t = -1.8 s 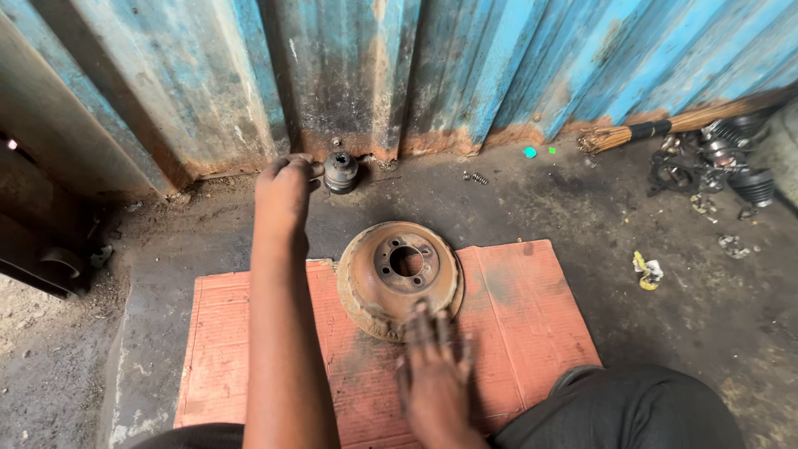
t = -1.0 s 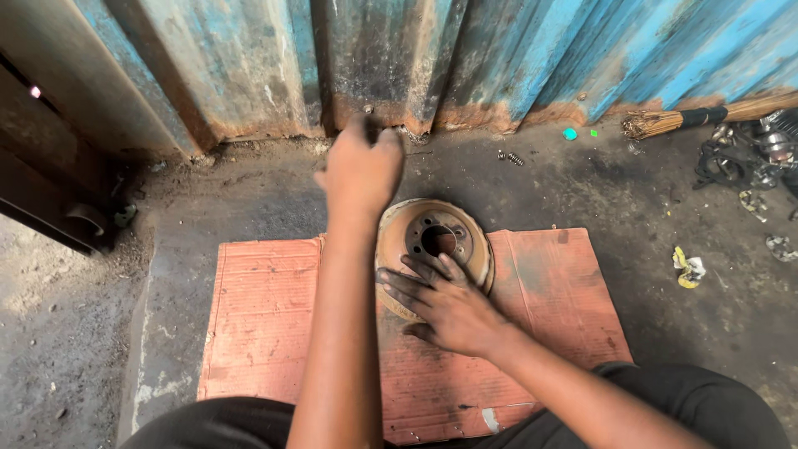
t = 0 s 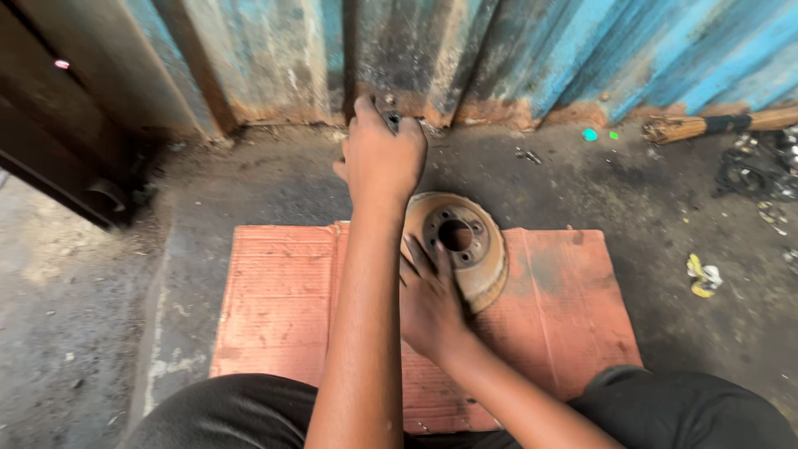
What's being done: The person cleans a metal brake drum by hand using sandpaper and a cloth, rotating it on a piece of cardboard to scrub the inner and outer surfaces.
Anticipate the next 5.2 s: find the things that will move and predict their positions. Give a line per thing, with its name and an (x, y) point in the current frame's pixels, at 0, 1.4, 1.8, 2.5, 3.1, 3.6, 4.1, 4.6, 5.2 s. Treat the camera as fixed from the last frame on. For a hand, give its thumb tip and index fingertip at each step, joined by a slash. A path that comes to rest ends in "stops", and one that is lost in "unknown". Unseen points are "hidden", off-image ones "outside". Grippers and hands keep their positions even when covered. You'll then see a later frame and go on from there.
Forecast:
small folded piece of sandpaper: hidden (466, 282) (497, 264) (493, 235) (487, 248) (426, 275) (440, 284) hidden hidden
left hand: (407, 122)/(364, 96) (412, 114)/(370, 90) (503, 236)/(488, 220) (485, 199)/(482, 213) (475, 214)/(488, 207) (434, 218)/(415, 202) (428, 206)/(413, 194) (429, 205)/(418, 194) (413, 192)/(403, 187)
right hand: (384, 295)/(380, 253) (476, 281)/(477, 257) (510, 255)/(509, 237) (548, 227)/(503, 216) (497, 252)/(485, 244) (443, 298)/(431, 281) (457, 302)/(451, 292) (433, 294)/(422, 271) (453, 293)/(447, 280)

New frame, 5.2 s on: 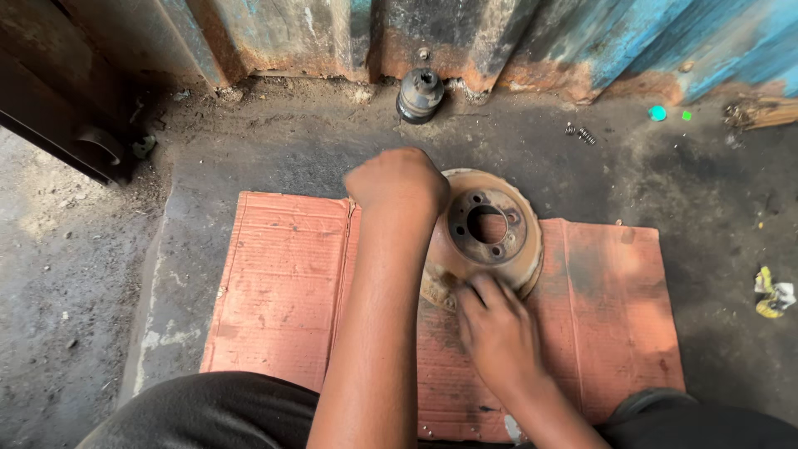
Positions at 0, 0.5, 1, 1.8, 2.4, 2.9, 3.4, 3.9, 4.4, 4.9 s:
small folded piece of sandpaper: hidden hidden (563, 273) (511, 279) hidden hidden hidden hidden hidden hidden
left hand: (427, 180)/(416, 172) (430, 163)/(419, 160) (463, 218)/(438, 191) (492, 279)/(467, 167) (501, 270)/(481, 181) (501, 203)/(473, 143) (480, 201)/(469, 165) (483, 185)/(478, 164) (477, 188)/(473, 168) (474, 186)/(471, 161)
right hand: (463, 302)/(458, 287) (451, 300)/(441, 272) (563, 265)/(568, 260) (509, 273)/(527, 278) (462, 308)/(523, 249) (451, 285)/(506, 259) (472, 247)/(515, 229) (467, 266)/(519, 243) (494, 253)/(535, 226) (500, 263)/(533, 236)

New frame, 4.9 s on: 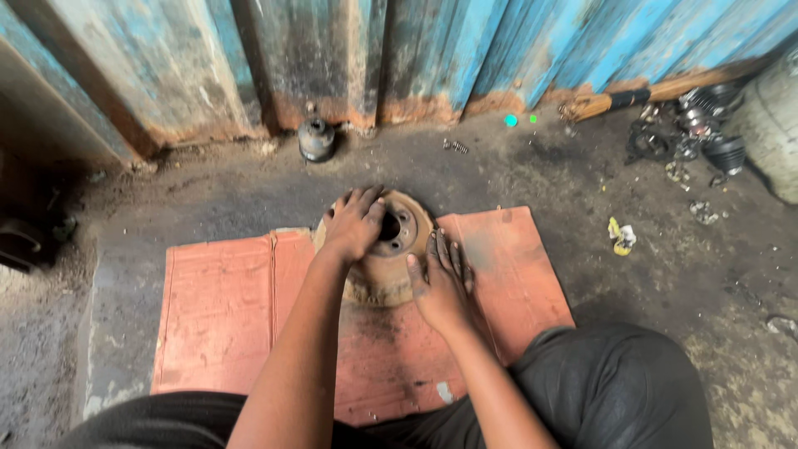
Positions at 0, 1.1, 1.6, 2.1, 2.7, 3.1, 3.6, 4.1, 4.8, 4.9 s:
left hand: (379, 202)/(375, 185) (340, 193)/(316, 180) (384, 191)/(376, 190) (373, 170)/(366, 178) (335, 131)/(316, 139) (336, 127)/(309, 134) (336, 130)/(304, 130) (322, 127)/(299, 126) stops
right hand: (410, 258)/(435, 233) (379, 212)/(377, 202) (397, 249)/(392, 216) (370, 257)/(376, 225) (382, 258)/(374, 234) (374, 244)/(379, 222) (360, 274)/(370, 232) (369, 266)/(389, 241) (380, 282)/(379, 241) (380, 262)/(383, 217)

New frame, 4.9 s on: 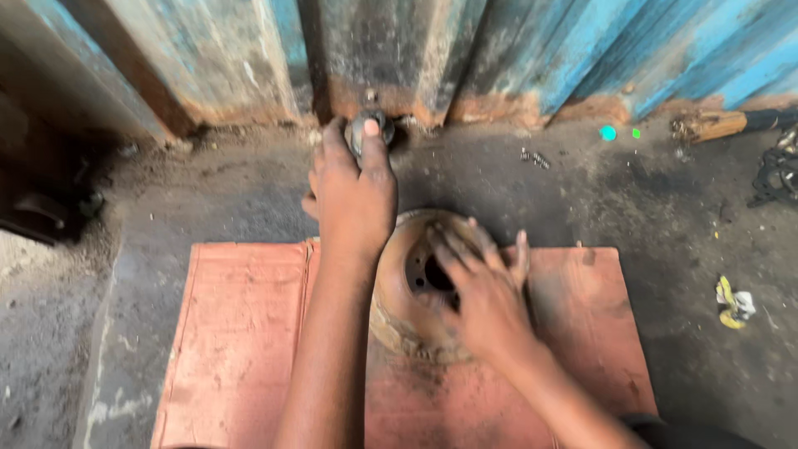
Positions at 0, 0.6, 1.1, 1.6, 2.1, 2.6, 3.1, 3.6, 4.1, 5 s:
rusty metal brake drum: (438, 286) (438, 286) (438, 286) (438, 286) (438, 286) (438, 286) (438, 286) (432, 285) (427, 310) (437, 301)
small folded piece of sandpaper: hidden hidden hidden (406, 260) (410, 253) (406, 258) (400, 271) (469, 265) (481, 278) (483, 286)
left hand: (375, 128)/(339, 119) (383, 128)/(343, 118) (381, 119)/(341, 111) (380, 117)/(340, 115) (366, 103)/(351, 114) (369, 117)/(363, 119) (373, 130)/(321, 126) (366, 205)/(364, 200) (371, 279)/(372, 277) (400, 344)/(411, 230)
right hand: (420, 306)/(432, 248) (420, 320)/(434, 266) (422, 314)/(431, 255) (412, 335)/(431, 287) (423, 340)/(429, 280) (404, 326)/(419, 279) (400, 333)/(405, 296) (499, 281)/(497, 255) (485, 281)/(489, 267) (495, 294)/(492, 278)

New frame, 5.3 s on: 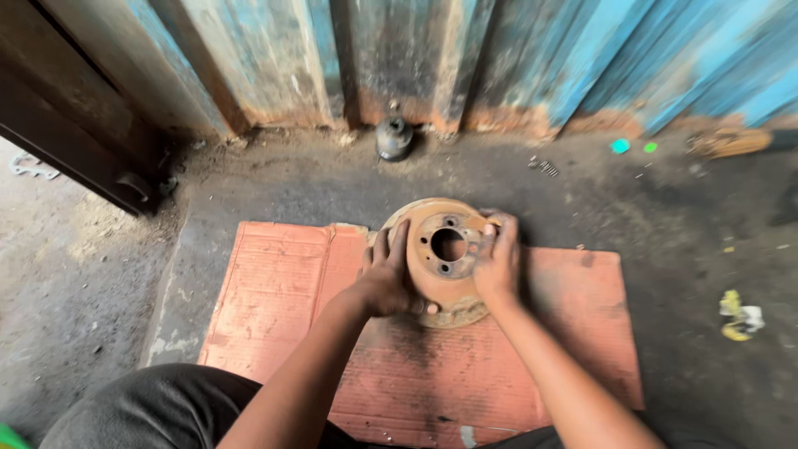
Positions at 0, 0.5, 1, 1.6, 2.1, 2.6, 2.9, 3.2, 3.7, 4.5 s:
small folded piece of sandpaper: (478, 226) (463, 223) (445, 220) (452, 217) (413, 243) hidden hidden hidden (445, 212) hidden
left hand: (432, 317)/(404, 218) (413, 301)/(391, 215) (405, 308)/(420, 203) (404, 303)/(420, 199) (402, 302)/(421, 198) stops
right hand: (489, 224)/(488, 215) (465, 230)/(460, 217) (441, 238)/(439, 223) (446, 230)/(448, 221) (421, 256)/(419, 241) (429, 232)/(427, 218) (442, 226)/(440, 219) (435, 231)/(435, 222) (445, 228)/(441, 219) (453, 232)/(438, 221)

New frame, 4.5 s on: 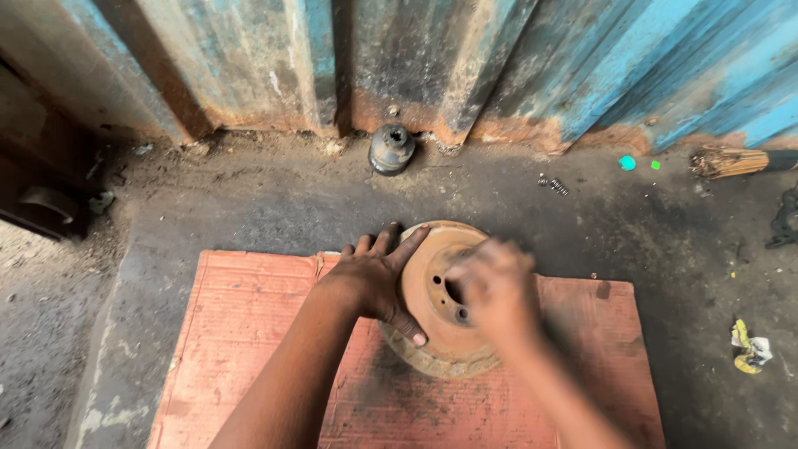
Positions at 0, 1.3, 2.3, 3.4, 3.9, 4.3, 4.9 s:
rusty metal brake drum: (451, 298) (454, 303) (447, 332) (447, 289) (451, 304) (443, 305) (434, 304)
small folded piece of sandpaper: hidden hidden (487, 282) (546, 228) (466, 282) hidden hidden
left hand: (408, 355)/(424, 227) (413, 357)/(423, 226) (401, 258)/(343, 259) (393, 236)/(353, 241) (442, 366)/(401, 238) (436, 364)/(396, 236) (432, 367)/(393, 237)
right hand: (469, 275)/(451, 263) (463, 307)/(457, 293) (501, 283)/(474, 277) (557, 234)/(529, 221) (477, 301)/(461, 272) (454, 289)/(437, 272) (446, 298)/(426, 269)

